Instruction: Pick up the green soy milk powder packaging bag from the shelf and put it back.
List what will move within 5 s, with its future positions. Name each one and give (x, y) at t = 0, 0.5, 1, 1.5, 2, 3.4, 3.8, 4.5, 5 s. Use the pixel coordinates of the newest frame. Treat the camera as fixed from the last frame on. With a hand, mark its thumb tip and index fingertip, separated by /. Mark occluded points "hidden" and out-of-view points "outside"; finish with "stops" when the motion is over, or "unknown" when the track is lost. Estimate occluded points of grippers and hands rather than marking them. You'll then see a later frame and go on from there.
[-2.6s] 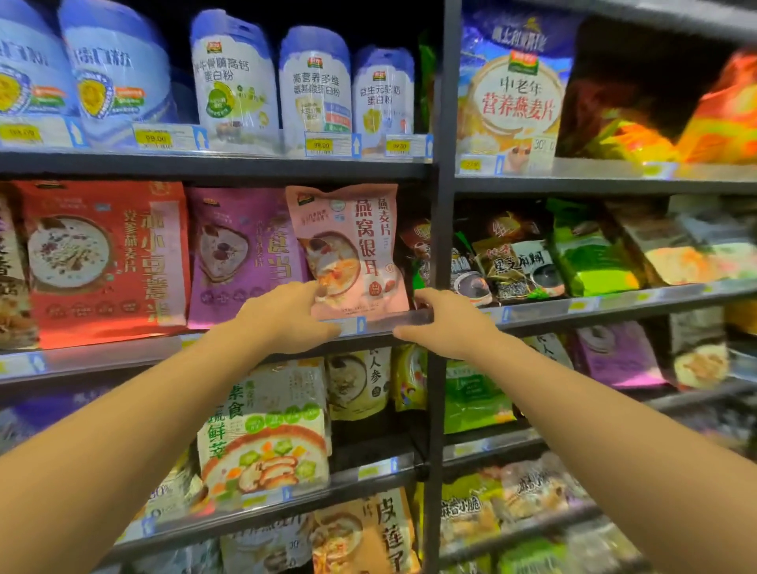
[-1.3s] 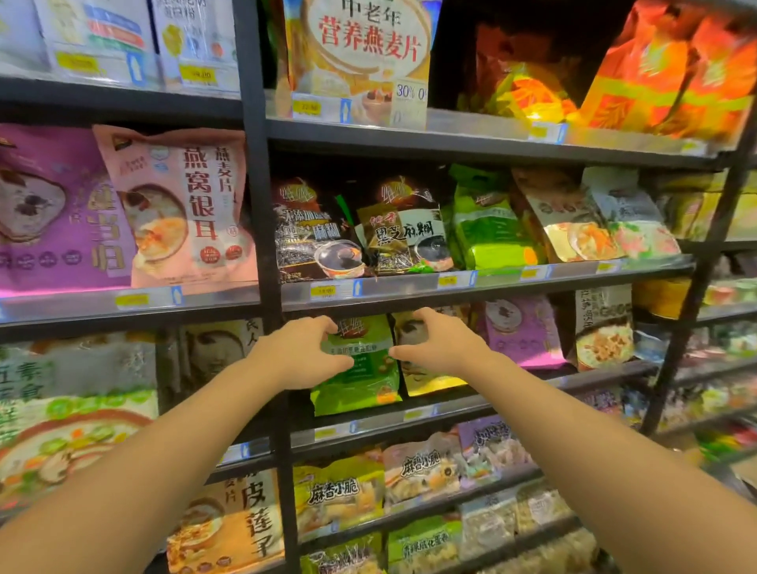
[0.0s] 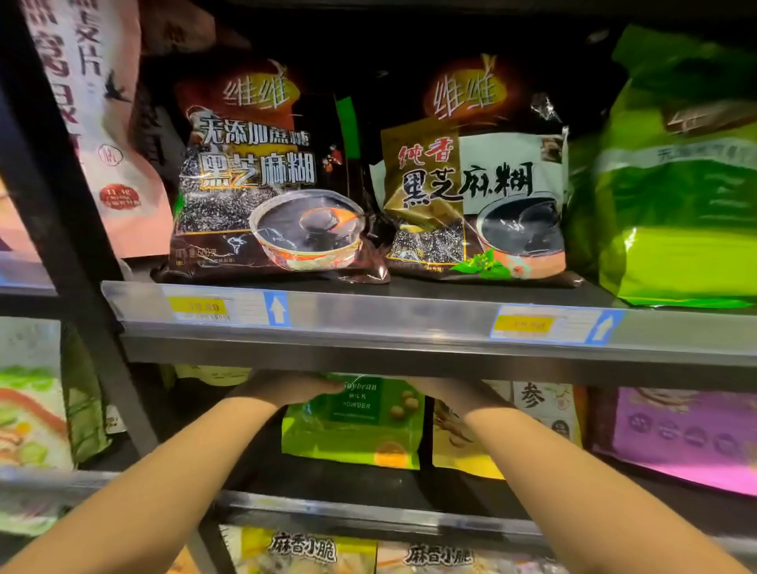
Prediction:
green soy milk powder bag: (355, 408) (354, 403) (356, 403) (351, 398) (342, 403) outside outside outside outside
left hand: (334, 396)/(313, 370) (338, 432)/(309, 384) (341, 428)/(319, 384) (330, 435)/(312, 391) (321, 448)/(300, 414) outside outside outside outside

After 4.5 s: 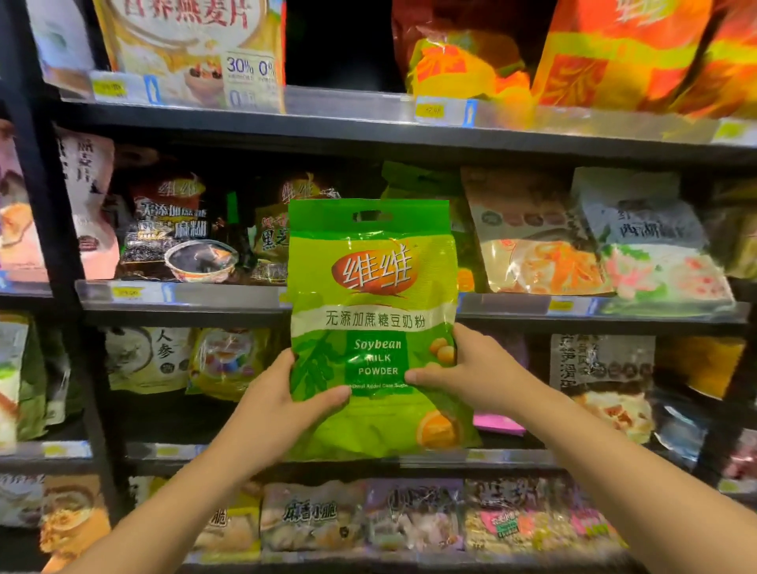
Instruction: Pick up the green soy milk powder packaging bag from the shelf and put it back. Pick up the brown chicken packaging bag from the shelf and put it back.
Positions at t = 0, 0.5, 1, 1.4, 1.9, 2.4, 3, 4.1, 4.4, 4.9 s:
green soy milk powder bag: (375, 325) (410, 244) (420, 217) (428, 225) (427, 233) (417, 235) stops
brown chicken oatmeal bag: (530, 233) (530, 233) (530, 233) (530, 233) (530, 233) (530, 233) (530, 233) (516, 247) (518, 243) (525, 237)
left hand: (347, 392)/(328, 357) (386, 263)/(369, 267) (404, 223)/(382, 230) (419, 240)/(379, 227) (417, 265)/(387, 251) (415, 267)/(398, 209) (500, 260)/(497, 235) (552, 266)/(490, 263) (546, 269)/(499, 268) (549, 246)/(513, 242)
right hand: (405, 373)/(420, 339) (437, 273)/(442, 268) (439, 229)/(461, 233) (444, 242)/(469, 243) (445, 259)/(467, 255) (492, 232)/(507, 223) (560, 239)/(575, 229) (564, 258)/(566, 272) (569, 256)/(568, 276) (574, 239)/(585, 263)

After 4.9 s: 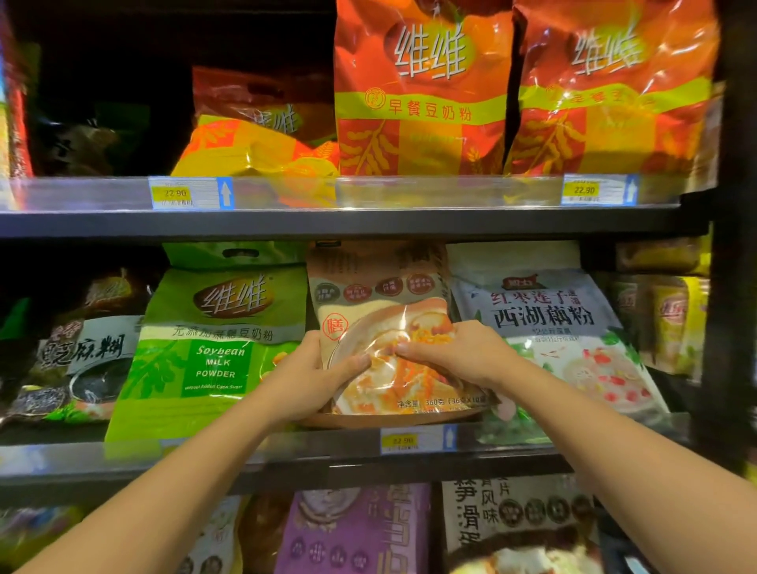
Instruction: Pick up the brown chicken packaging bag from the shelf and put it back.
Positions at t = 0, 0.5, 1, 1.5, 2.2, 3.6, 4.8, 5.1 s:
brown chicken oatmeal bag: (388, 329) (394, 325) (367, 356) (272, 416) (26, 392) hidden outside outside
left hand: (369, 355)/(340, 347) (371, 347)/(335, 342) (347, 400)/(313, 370) (222, 508)/(209, 447) outside unknown
right hand: (397, 344)/(436, 371) (404, 336)/(440, 365) (381, 385)/(399, 400) (270, 502)/(314, 478) outside/(162, 430) unknown

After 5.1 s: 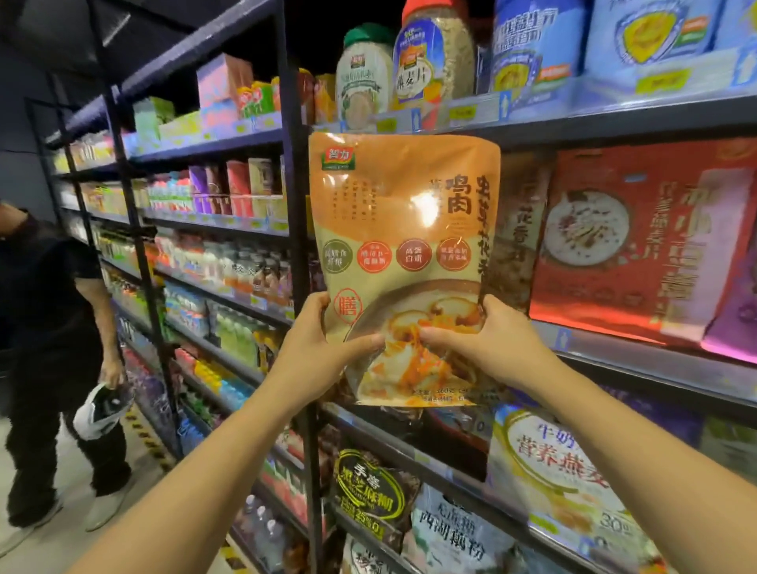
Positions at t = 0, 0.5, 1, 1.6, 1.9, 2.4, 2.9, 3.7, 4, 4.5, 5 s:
brown chicken oatmeal bag: (405, 270) (391, 249) (405, 218) (420, 199) (434, 215) (452, 231) (458, 234) (469, 233) (459, 230) stops
left hand: (383, 339)/(350, 303) (369, 300)/(351, 271) (390, 273)/(380, 246) (410, 258)/(400, 231) (421, 270)/(412, 243) (432, 280)/(431, 254) (445, 276)/(450, 258) (439, 281)/(431, 263) (427, 270)/(419, 254) (416, 275)/(407, 251) (462, 297)/(447, 261)
right hand: (419, 328)/(453, 310) (398, 297)/(430, 283) (407, 269)/(452, 256) (423, 251)/(470, 235) (436, 266)/(486, 249) (448, 283)/(497, 269) (460, 279)/(505, 273) (471, 284)/(541, 271) (471, 268)/(539, 271) (472, 282)/(541, 273) (523, 323)/(607, 296)

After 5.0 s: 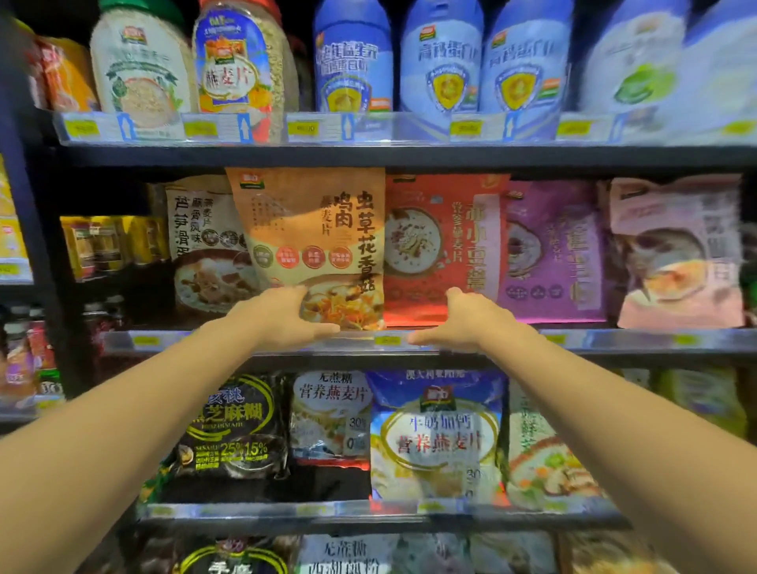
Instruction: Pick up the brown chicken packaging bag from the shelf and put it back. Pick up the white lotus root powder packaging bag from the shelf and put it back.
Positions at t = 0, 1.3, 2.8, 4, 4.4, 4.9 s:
left hand: (342, 324)/(307, 287) outside/(717, 383) outside outside outside outside
right hand: (405, 337)/(452, 297) outside outside outside outside outside

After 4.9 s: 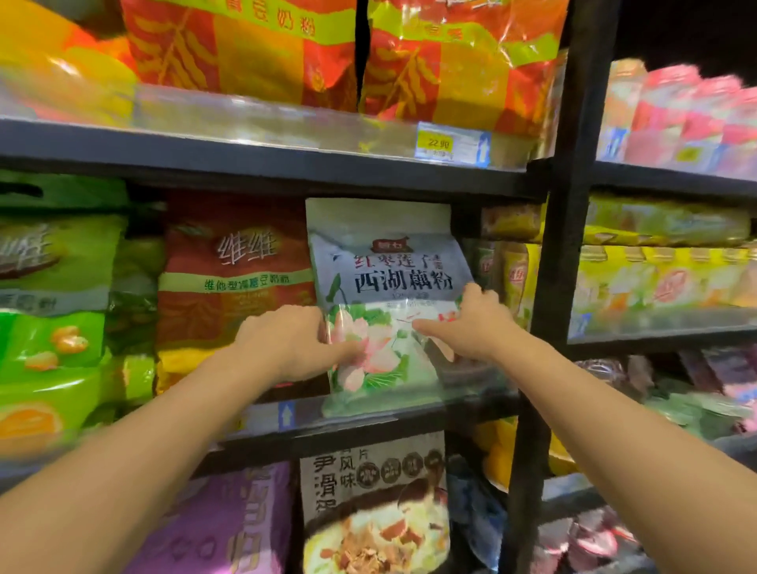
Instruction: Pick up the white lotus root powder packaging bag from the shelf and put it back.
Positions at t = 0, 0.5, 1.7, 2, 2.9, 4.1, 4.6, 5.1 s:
white lotus root powder bag: (396, 302) (403, 306) (382, 282) (373, 291) (199, 389) hidden hidden hidden
left hand: (376, 342)/(318, 346) (394, 333)/(352, 362) (352, 283)/(318, 317) (345, 298)/(304, 338) (147, 461)/(129, 500) unknown
right hand: (411, 321)/(468, 285) (414, 321)/(471, 300) (401, 277)/(434, 292) (391, 292)/(419, 300) (246, 408)/(284, 374) unknown

